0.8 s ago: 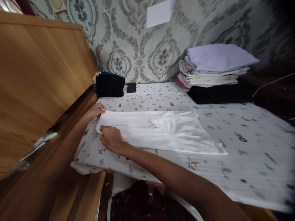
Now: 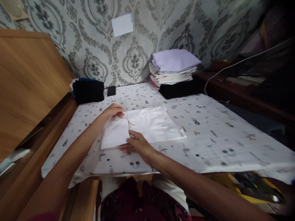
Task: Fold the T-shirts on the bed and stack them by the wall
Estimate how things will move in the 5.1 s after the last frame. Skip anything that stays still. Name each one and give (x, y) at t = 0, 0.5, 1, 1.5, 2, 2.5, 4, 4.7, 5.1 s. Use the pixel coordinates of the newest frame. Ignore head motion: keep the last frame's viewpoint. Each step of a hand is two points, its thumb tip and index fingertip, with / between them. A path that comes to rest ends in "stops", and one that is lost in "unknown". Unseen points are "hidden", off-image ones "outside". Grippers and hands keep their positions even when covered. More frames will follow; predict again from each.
white T-shirt: (141, 126) (142, 127) (140, 130) (133, 127) (133, 127) (139, 126) (154, 121) (155, 126) (154, 125)
left hand: (126, 111)/(124, 112) (121, 111)/(124, 111) (125, 130)/(123, 120) (120, 127)/(122, 120) (102, 151)/(101, 152) (98, 151)/(99, 154) (137, 93)/(136, 92) (168, 103)/(168, 102) (161, 120)/(161, 114)
right hand: (125, 141)/(121, 134) (127, 141)/(122, 135) (131, 118)/(130, 117) (125, 111)/(124, 110) (107, 131)/(106, 126) (107, 133)/(106, 125) (147, 136)/(137, 137) (189, 137)/(177, 133) (189, 125)/(179, 121)

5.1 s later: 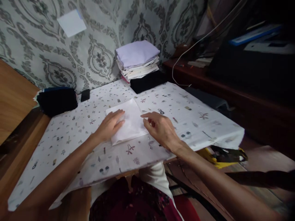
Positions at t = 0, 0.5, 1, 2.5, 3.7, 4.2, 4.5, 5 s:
white T-shirt: (128, 122) (128, 122) (128, 123) (123, 124) (134, 48) (132, 49) stops
black T-shirt: (58, 103) (58, 103) (58, 103) (58, 103) (58, 103) (58, 103) (64, 102) (56, 84)
left hand: (123, 119)/(125, 112) (112, 141)/(118, 139) (104, 111)/(105, 110) (104, 124)/(105, 123) (121, 50)/(115, 43) (75, 101)/(77, 97) (59, 100)/(59, 99) (54, 84)/(49, 84)
right hand: (144, 119)/(139, 116) (116, 112)/(117, 107) (115, 113)/(117, 106) (125, 110)/(126, 107) (141, 38)/(143, 31) (124, 58)/(127, 52) (127, 58)/(128, 53) (105, 78)/(107, 80)

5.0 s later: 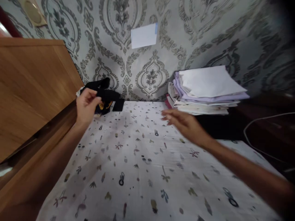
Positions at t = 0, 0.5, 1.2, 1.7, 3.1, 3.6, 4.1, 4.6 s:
black T-shirt: (101, 94) (159, 187) (147, 195) (121, 191) (130, 132) (141, 148) (132, 156) (126, 178)
left hand: (101, 98)/(97, 96) outside (104, 188)/(103, 186) (92, 175)/(94, 168) unknown
right hand: (165, 116)/(160, 113) (183, 157)/(167, 150) (197, 194)/(192, 177) (145, 211)/(144, 202) (226, 143)/(241, 143) (240, 184)/(235, 173) (191, 209)/(184, 184) outside

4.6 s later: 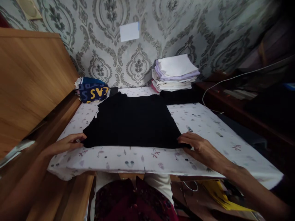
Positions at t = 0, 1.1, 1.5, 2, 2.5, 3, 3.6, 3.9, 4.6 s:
black T-shirt: (131, 122) (133, 131) (133, 130) (133, 130) (136, 131) (137, 129) (136, 125) (135, 131) (135, 132)
left hand: (86, 143)/(87, 141) (81, 161)/(90, 151) (102, 144)/(107, 138) (126, 167)/(139, 160) (113, 95)/(113, 94) (113, 95)/(113, 93) (113, 89)/(109, 88) unknown
right hand: (184, 144)/(177, 145) (194, 163)/(187, 165) (176, 151)/(172, 149) (160, 136)/(155, 127) (155, 102)/(151, 101) (156, 99)/(152, 97) (113, 110)/(111, 108) (138, 105)/(134, 104) (164, 103)/(160, 102)

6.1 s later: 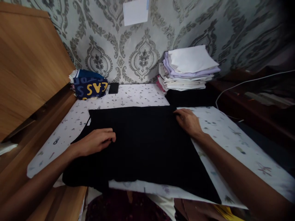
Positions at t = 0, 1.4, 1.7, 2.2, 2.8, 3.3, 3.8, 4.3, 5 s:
black T-shirt: (138, 147) (140, 148) (141, 145) (138, 144) (138, 144) (138, 144) (135, 143) (135, 145) (135, 128)
left hand: (110, 140)/(113, 143) (127, 117)/(128, 110) (128, 117)/(129, 109) (128, 117)/(129, 109) (100, 115)/(99, 107) (78, 173)/(83, 152) (68, 177)/(75, 162) (68, 182)/(76, 179) (83, 131)/(83, 130)
right hand: (177, 116)/(172, 113) (171, 108)/(170, 107) (176, 102)/(175, 102) (157, 109)/(155, 103) (155, 116)/(153, 109) (196, 180)/(189, 164) (207, 198)/(195, 183) (212, 194)/(200, 185) unknown

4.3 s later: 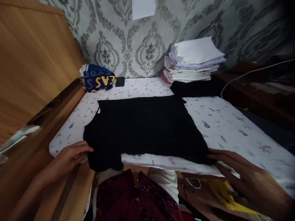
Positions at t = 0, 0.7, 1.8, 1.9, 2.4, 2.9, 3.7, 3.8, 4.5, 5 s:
black T-shirt: (144, 128) (143, 116) (143, 114) (144, 114) (142, 114) (140, 117) (149, 110) (149, 109) (149, 109) (140, 111)
left hand: (88, 153)/(93, 153) (98, 115)/(96, 115) (114, 113)/(114, 107) (115, 116)/(115, 109) (115, 116)/(115, 109) (151, 106)/(151, 103) (166, 103)/(169, 101) (156, 104)/(159, 99) (130, 108)/(130, 103) (103, 105)/(99, 107)

